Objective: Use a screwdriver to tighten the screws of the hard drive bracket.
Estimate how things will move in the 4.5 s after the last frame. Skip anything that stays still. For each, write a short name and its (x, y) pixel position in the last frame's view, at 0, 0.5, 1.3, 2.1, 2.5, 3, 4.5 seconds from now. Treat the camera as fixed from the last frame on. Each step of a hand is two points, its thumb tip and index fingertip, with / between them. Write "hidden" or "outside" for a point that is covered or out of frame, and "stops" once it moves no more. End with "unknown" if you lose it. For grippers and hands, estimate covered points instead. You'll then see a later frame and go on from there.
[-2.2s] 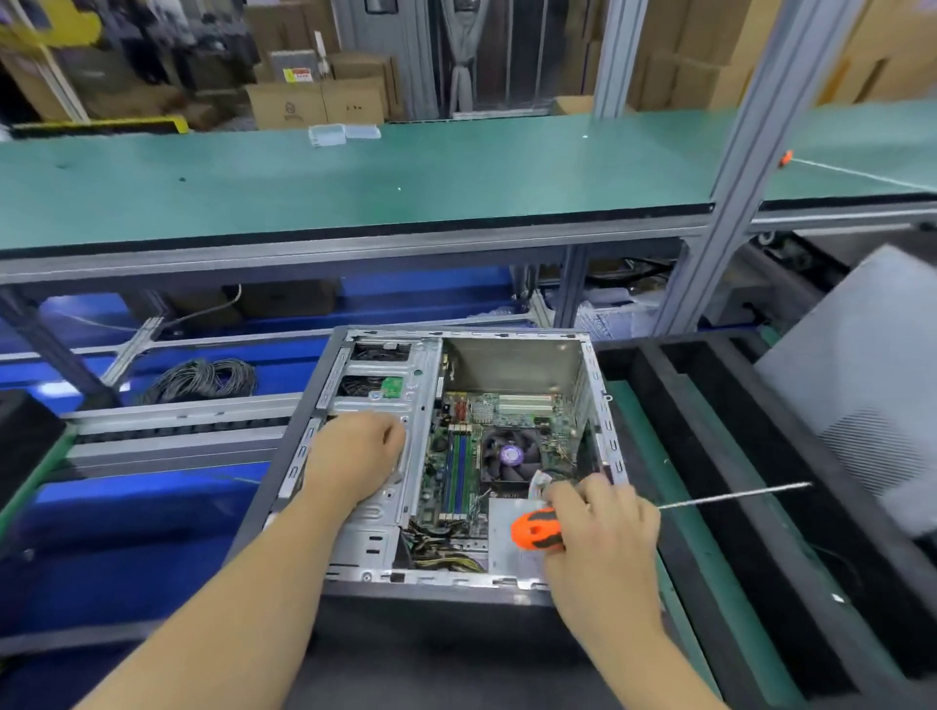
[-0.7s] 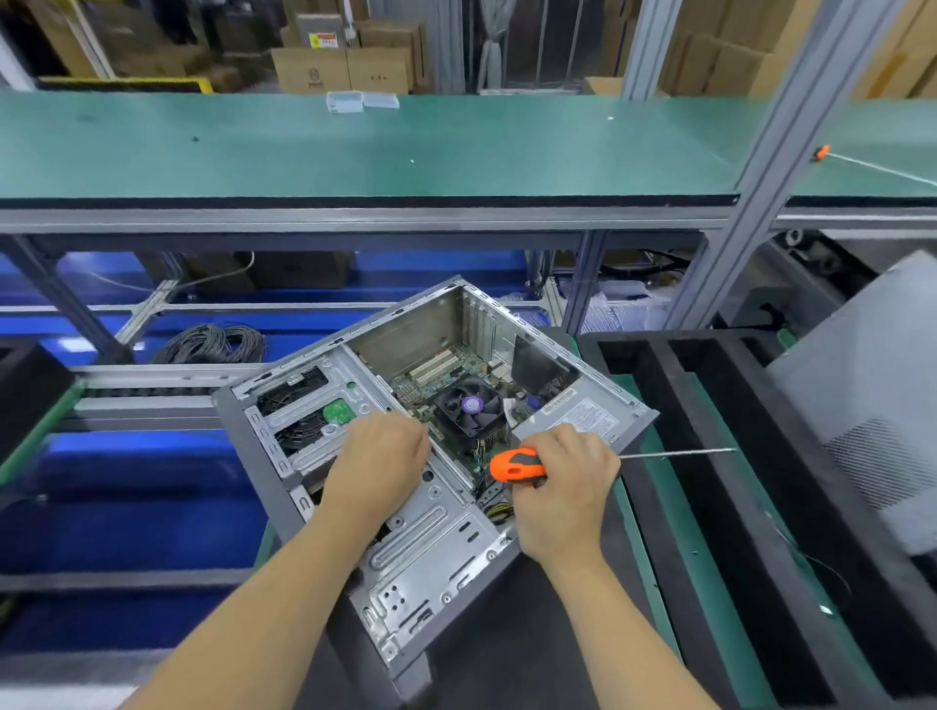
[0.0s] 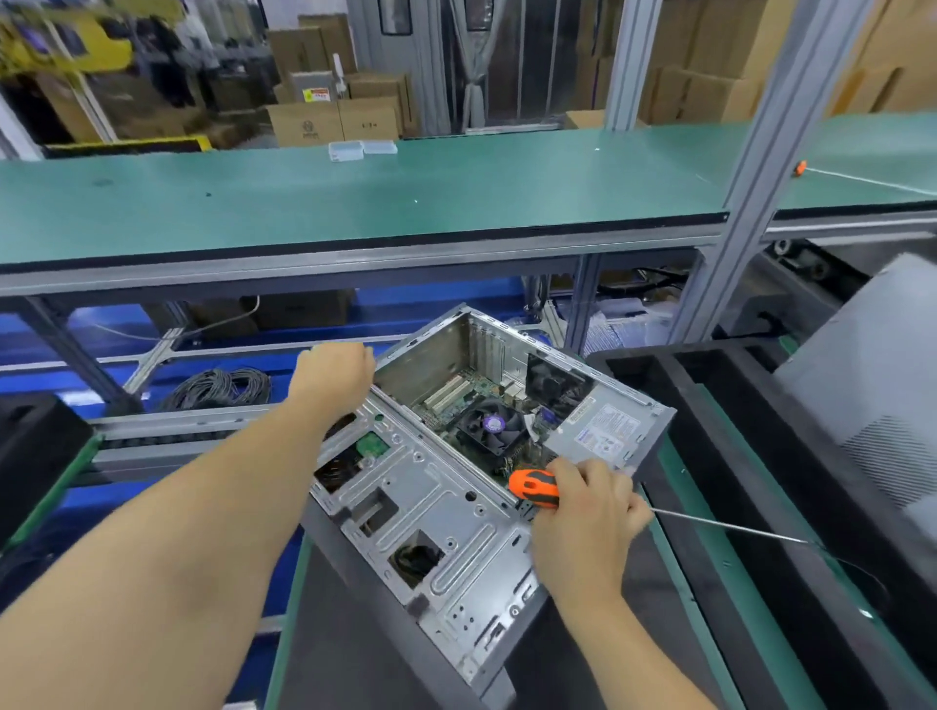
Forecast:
open desktop computer case: (461, 480) (460, 478) (512, 499) (519, 531) (525, 523) stops
orange and black long screwdriver: (608, 504) (609, 497) (662, 406) (688, 387) (595, 165) (579, 243) (527, 216)
left hand: (358, 354)/(349, 372) (390, 368)/(343, 393) (381, 411)/(356, 447) (364, 458)/(343, 485) (375, 435)/(354, 479) (467, 417)/(457, 458) (376, 409)/(370, 436)
right hand: (561, 532)/(548, 493) (568, 526)/(548, 493) (637, 420)/(617, 382) (637, 388)/(643, 373) (564, 176)/(592, 159) (563, 252)/(589, 157) (518, 224)/(547, 126)

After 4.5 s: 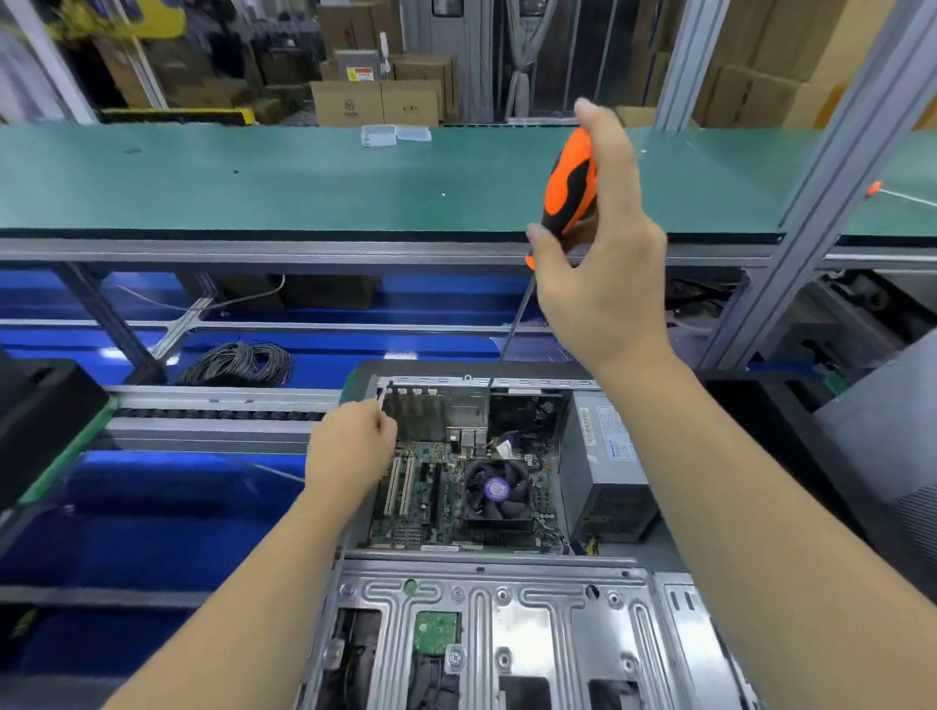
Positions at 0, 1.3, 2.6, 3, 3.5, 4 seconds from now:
orange and black long screwdriver: (549, 234) (690, 493) (711, 515) (711, 515) hidden hidden
left hand: (375, 415)/(365, 444) (589, 465)/(596, 466) (705, 436)/(697, 462) (619, 427)/(631, 435) (435, 471)/(429, 485) (378, 452)/(348, 399)
right hand: (541, 236)/(585, 125) (664, 498)/(664, 473) (777, 516)/(741, 532) (745, 481)/(713, 492) (633, 408)/(621, 397) (592, 396)/(600, 380)

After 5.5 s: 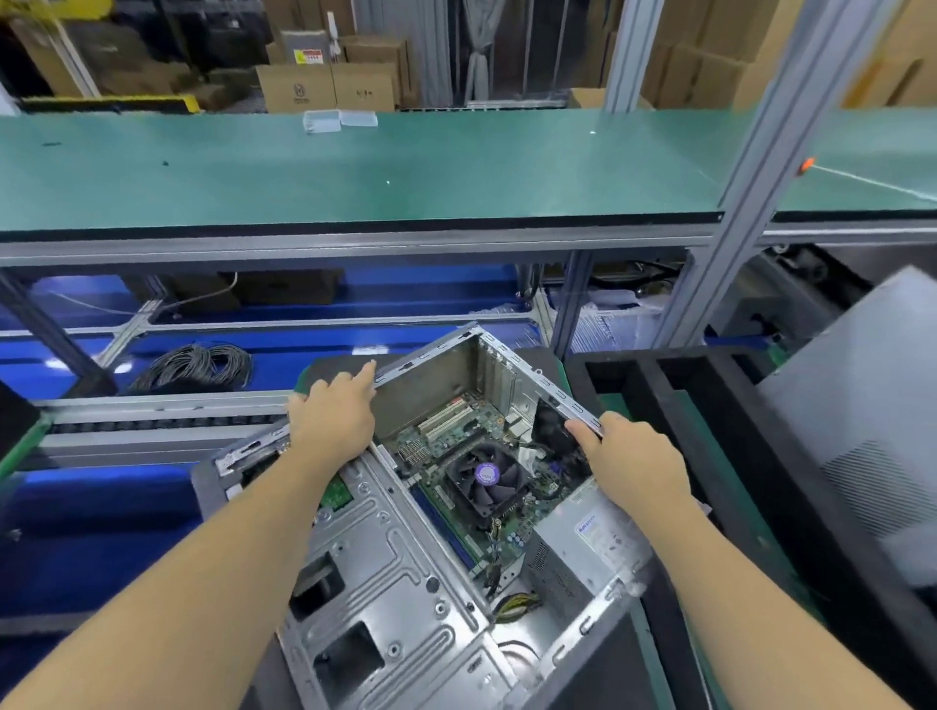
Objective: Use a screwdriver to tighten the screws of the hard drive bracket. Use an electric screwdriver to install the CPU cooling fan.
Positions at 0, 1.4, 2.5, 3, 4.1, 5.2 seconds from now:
open desktop computer case: (439, 534) (423, 512) (456, 507) (456, 490) (459, 478) (459, 478)
blue corded electric screwdriver: hidden hidden hidden hidden outside (448, 430)
left hand: (364, 386)/(367, 357) (393, 474)/(355, 418) (354, 476)/(314, 426) (344, 440)/(307, 406) outside (344, 477)/(346, 485)
right hand: (574, 420)/(615, 450) (488, 357)/(504, 321) (555, 416)/(566, 394) (574, 423)/(590, 432) outside (402, 431)/(416, 410)

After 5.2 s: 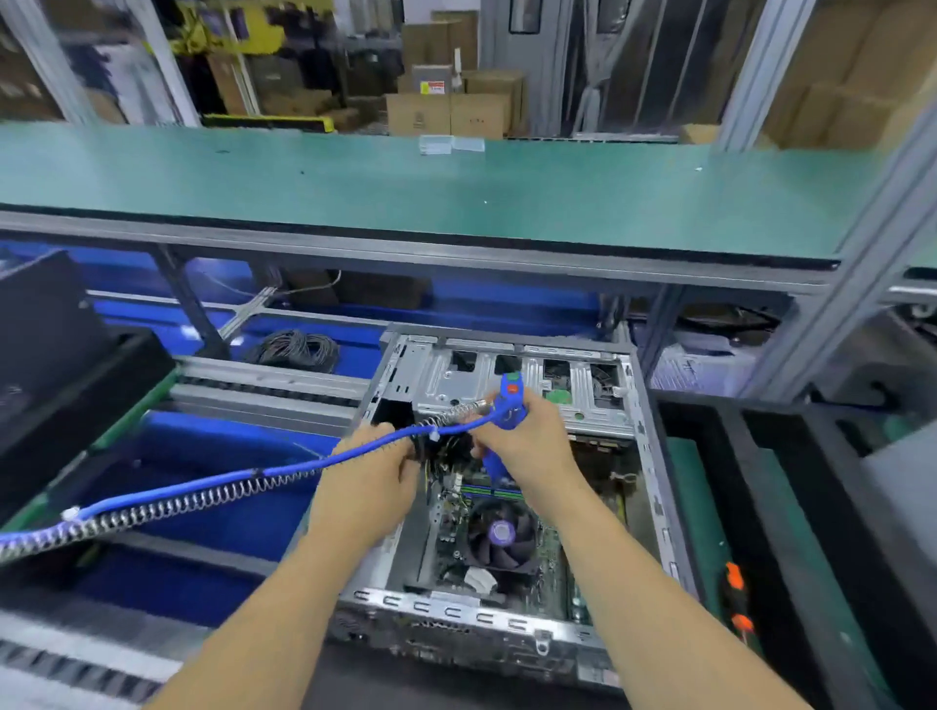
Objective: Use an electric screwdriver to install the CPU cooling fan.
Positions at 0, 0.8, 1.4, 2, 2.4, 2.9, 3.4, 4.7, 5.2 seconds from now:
blue corded electric screwdriver: (504, 432) (476, 445) (469, 453) (468, 469) (460, 472) (458, 466) (564, 474) (552, 492) (553, 489)
left hand: (404, 460)/(404, 468) (416, 439)/(417, 421) (416, 437)/(417, 423) (422, 444)/(418, 419) (419, 440)/(418, 424) (426, 436)/(420, 422) (526, 588)/(526, 505) (520, 580)/(522, 515) (520, 582)/(523, 509)
right hand: (462, 424)/(477, 408) (477, 395)/(470, 426) (474, 400)/(467, 437) (468, 424)/(458, 454) (447, 434)/(444, 464) (452, 419)/(444, 446) (561, 419)/(554, 457) (543, 453)/(545, 482) (547, 451)/(552, 479)

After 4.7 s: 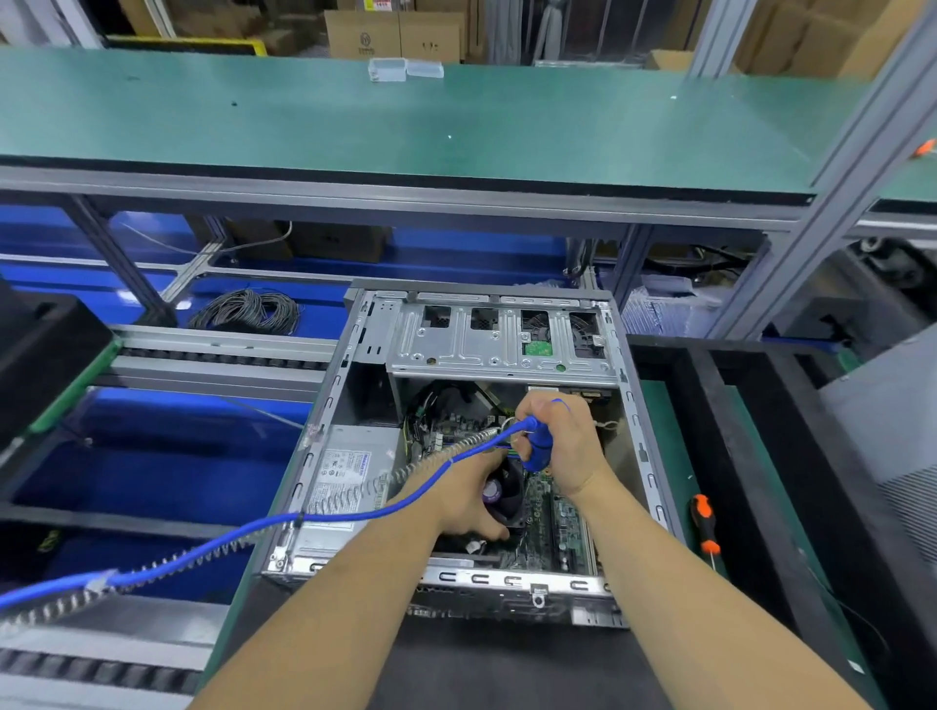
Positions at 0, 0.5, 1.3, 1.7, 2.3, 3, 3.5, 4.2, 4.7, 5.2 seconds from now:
blue corded electric screwdriver: (539, 447) (540, 443) (535, 448) (539, 442) (537, 441) (536, 435) (542, 427) (537, 435) (538, 441) (542, 440)
right hand: (529, 408)/(531, 436) (533, 406)/(538, 433) (528, 410)/(526, 439) (531, 396)/(534, 430) (531, 393)/(524, 427) (536, 383)/(512, 422) (549, 375)/(528, 421) (537, 383)/(520, 426) (537, 393)/(531, 431) (533, 395)/(528, 430)

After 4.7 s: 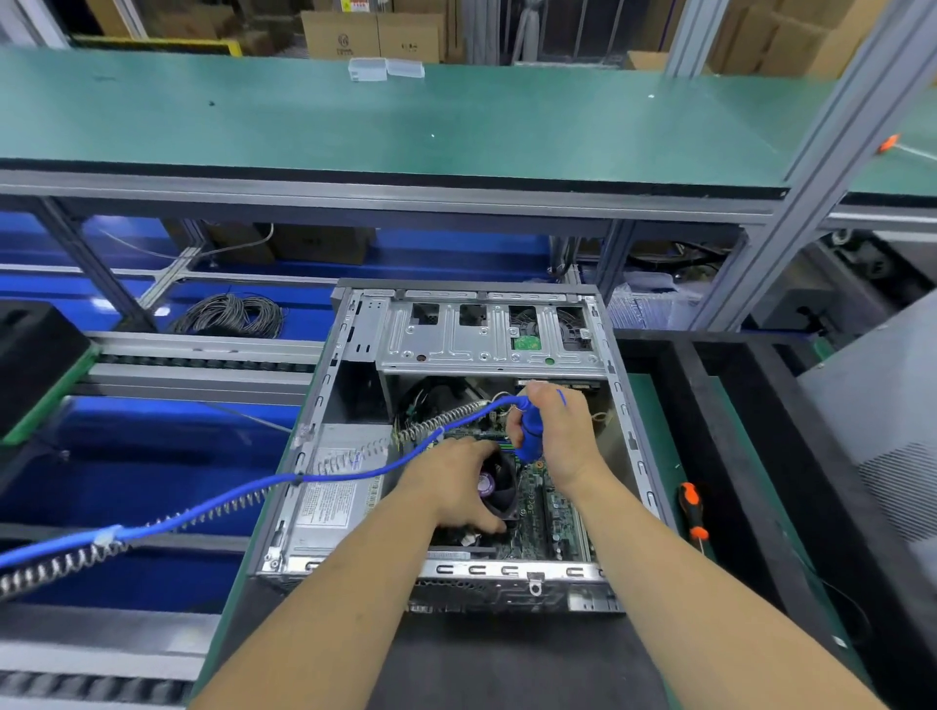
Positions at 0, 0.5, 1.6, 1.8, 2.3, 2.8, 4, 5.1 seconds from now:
blue corded electric screwdriver: (530, 433) (533, 433) (533, 433) (532, 434) (533, 435) (524, 434) (532, 433) (534, 464)
left hand: (506, 530)/(497, 453) (505, 526)/(497, 455) (507, 527)/(496, 454) (507, 528)/(497, 449) (508, 527)/(497, 451) (506, 528)/(496, 453) (508, 530)/(496, 453) (500, 526)/(495, 476)
right hand: (528, 386)/(522, 424) (524, 388)/(520, 423) (526, 391)/(522, 424) (528, 389)/(520, 422) (527, 391)/(521, 423) (521, 378)/(504, 425) (527, 388)/(519, 418) (524, 398)/(517, 447)

